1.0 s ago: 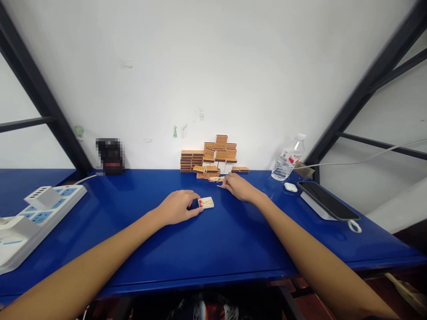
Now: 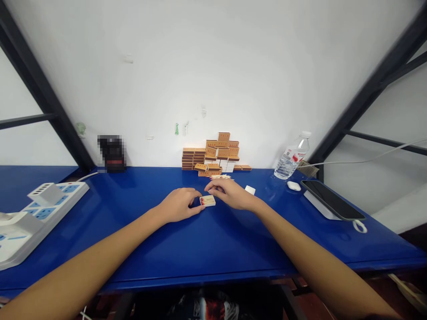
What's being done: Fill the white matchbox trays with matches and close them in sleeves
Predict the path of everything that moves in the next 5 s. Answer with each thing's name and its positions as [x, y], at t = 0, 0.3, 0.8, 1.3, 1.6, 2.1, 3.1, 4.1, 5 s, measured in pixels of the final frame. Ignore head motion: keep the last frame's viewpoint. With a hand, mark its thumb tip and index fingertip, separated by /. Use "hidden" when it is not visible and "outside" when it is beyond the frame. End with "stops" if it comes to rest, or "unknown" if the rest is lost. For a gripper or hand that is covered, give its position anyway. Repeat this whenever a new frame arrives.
right hand: [209, 190]/[207, 192] [207, 189]/[209, 190] [210, 185]/[210, 188] [229, 179]/[230, 180] [230, 181]/[232, 185] [228, 183]/[231, 187] [213, 195]/[212, 198] stops

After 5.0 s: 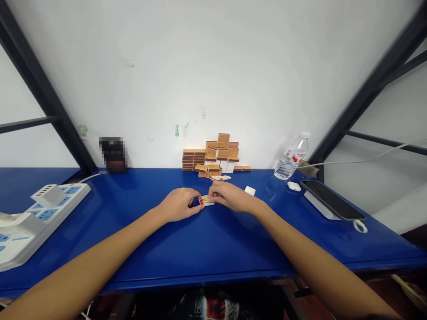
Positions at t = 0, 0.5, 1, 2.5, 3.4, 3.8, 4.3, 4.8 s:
right hand: [211, 198]/[211, 201] [210, 197]/[211, 200] [211, 195]/[211, 197] [207, 199]/[208, 201] [207, 198]/[209, 201] [209, 197]/[210, 200] [223, 188]/[224, 188] [218, 188]/[212, 185]

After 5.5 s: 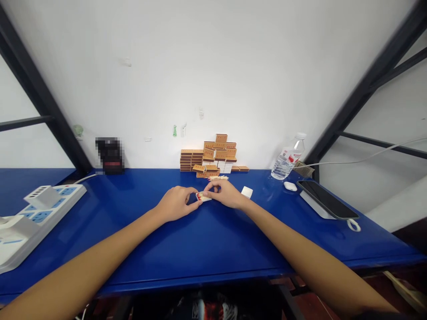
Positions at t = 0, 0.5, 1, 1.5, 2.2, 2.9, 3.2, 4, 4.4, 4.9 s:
white matchbox tray: [204, 196] [205, 201] [205, 201] [204, 200] [205, 199] [202, 195] [200, 189] [200, 183] [196, 183] [196, 188]
orange-brown matchbox sleeve: [244, 168] [244, 168] [244, 168] [244, 168] [244, 168] [243, 168] [239, 170] [212, 177] [202, 180] [200, 185]
left hand: [201, 202]/[198, 198] [201, 206]/[201, 200] [201, 206]/[201, 200] [200, 205]/[199, 201] [202, 204]/[200, 199] [200, 200]/[197, 196] [197, 195]/[195, 192] [196, 190]/[195, 182] [198, 189]/[196, 179] [202, 193]/[200, 180]
right hand: [204, 193]/[205, 194] [219, 181]/[218, 181] [221, 180]/[222, 183] [206, 194]/[207, 196] [243, 173]/[243, 175] [244, 165]/[248, 167] unknown

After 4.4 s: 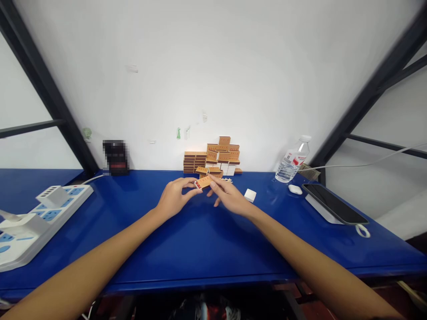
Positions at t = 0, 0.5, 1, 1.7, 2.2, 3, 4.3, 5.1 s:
white matchbox tray: [250, 196] [250, 196] [250, 196] [250, 196] [233, 196] [216, 198] [220, 202] [213, 200]
orange-brown matchbox sleeve: [205, 181] [203, 187] [190, 147] [200, 149] stops
left hand: [201, 191]/[199, 180] [205, 195]/[203, 181] [189, 148]/[186, 146] [197, 149]/[195, 148] [204, 159]/[202, 159] [210, 172]/[203, 166] [220, 208]/[219, 197] [213, 206]/[210, 198]
right hand: [209, 183]/[203, 175] [205, 188]/[199, 182] [251, 179]/[250, 180] [259, 197]/[244, 185] [236, 204]/[236, 196] [217, 206]/[219, 198] [229, 191]/[229, 189] [229, 188]/[232, 193]

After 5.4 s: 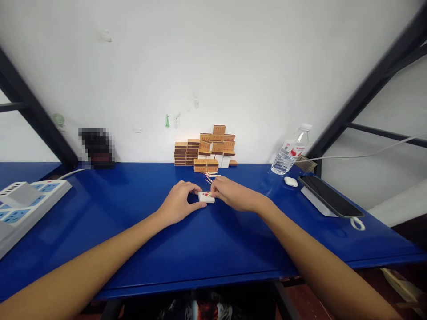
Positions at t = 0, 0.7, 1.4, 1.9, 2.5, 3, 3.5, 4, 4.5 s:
right hand: [211, 193]/[213, 197] [210, 196]/[211, 199] [225, 189]/[226, 188] [214, 189]/[215, 192] [220, 185]/[223, 187] [225, 181]/[228, 185] [219, 179]/[221, 183] [212, 191]/[212, 195] [213, 187]/[217, 190]

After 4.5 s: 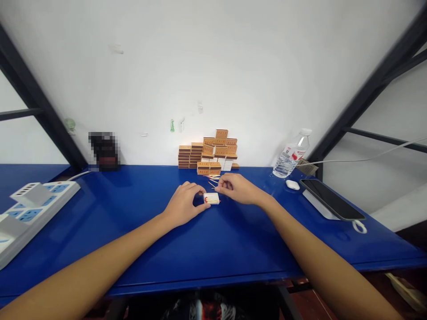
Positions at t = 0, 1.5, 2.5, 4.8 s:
right hand: [216, 190]/[220, 192] [218, 185]/[219, 186] [210, 184]/[211, 184] unknown

